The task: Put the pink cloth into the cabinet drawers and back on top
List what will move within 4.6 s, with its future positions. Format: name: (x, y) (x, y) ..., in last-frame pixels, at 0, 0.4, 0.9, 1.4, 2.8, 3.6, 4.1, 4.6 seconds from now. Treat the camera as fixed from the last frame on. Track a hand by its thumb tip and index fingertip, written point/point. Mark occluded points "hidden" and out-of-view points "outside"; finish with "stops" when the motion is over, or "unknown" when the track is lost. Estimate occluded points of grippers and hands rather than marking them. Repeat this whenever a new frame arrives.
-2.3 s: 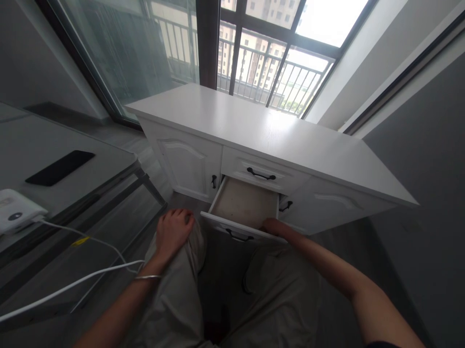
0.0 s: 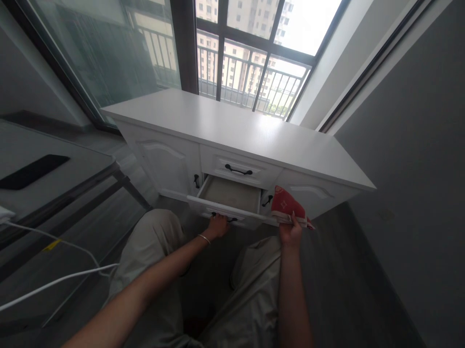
pink cloth: (288, 206) (290, 206) (289, 206) (283, 204) (281, 205) (268, 142) stops
white drawer with black handle: (224, 215) (228, 201) (231, 191) stops
left hand: (229, 225)/(228, 220) (235, 207)/(231, 208) (237, 196)/(233, 196) (236, 198)/(237, 195) (198, 202)/(195, 203) (201, 201)/(197, 204) stops
right hand: (292, 212)/(293, 208) (295, 213)/(295, 209) (296, 211)/(295, 208) (288, 208)/(287, 206) (282, 211)/(286, 208) (259, 154)/(261, 148) (257, 188)/(256, 196) (246, 215)/(251, 217)

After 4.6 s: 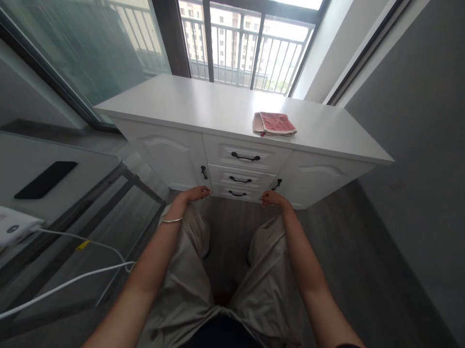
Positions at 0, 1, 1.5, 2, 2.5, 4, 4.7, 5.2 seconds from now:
left hand: (213, 194)/(210, 195) (209, 186)/(201, 194) (208, 183)/(197, 190) stops
right hand: (257, 200)/(262, 202) (259, 199)/(267, 203) (257, 199)/(268, 202) (256, 200)/(267, 203) (257, 200)/(268, 203) (259, 196)/(269, 200) (263, 188)/(271, 196) (264, 187)/(272, 195)

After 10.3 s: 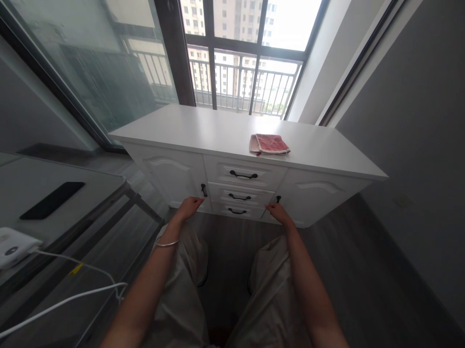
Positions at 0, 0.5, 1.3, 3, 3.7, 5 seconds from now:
white drawer with black handle: (243, 175) (243, 175) (243, 175) (241, 186) (237, 216) (239, 218)
left hand: (206, 198)/(196, 207) (206, 198)/(197, 207) (207, 198)/(199, 208) (249, 198)/(249, 190) (242, 233)/(248, 223) (174, 194)/(178, 204)
right hand: (262, 204)/(271, 211) (262, 204)/(271, 211) (262, 203)/(271, 210) (286, 204)/(284, 210) (289, 199)/(291, 207) (259, 166)/(261, 144)

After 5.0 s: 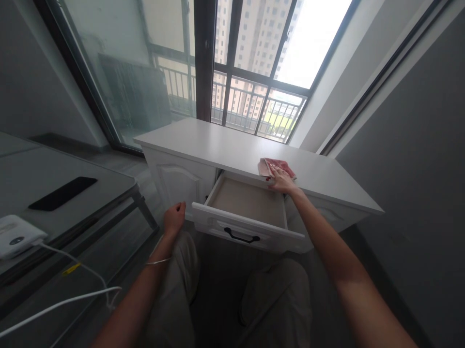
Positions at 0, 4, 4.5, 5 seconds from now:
pink cloth: (276, 168) hidden (245, 213) (263, 197)

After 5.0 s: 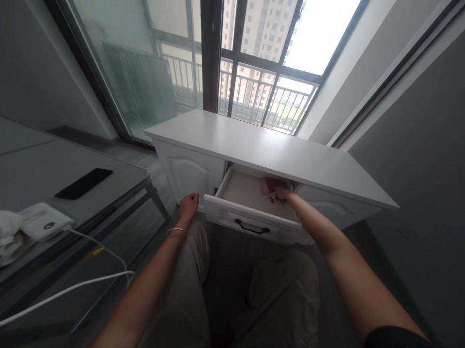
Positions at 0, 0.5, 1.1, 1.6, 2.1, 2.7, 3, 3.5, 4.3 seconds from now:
pink cloth: (271, 189) (271, 205) (264, 209) (234, 173) (228, 181) (218, 193) (220, 195) (227, 185) (234, 174)
right hand: (275, 195)/(270, 189) (273, 210)/(273, 209) (269, 217)/(270, 217) (230, 169)/(229, 176) unknown

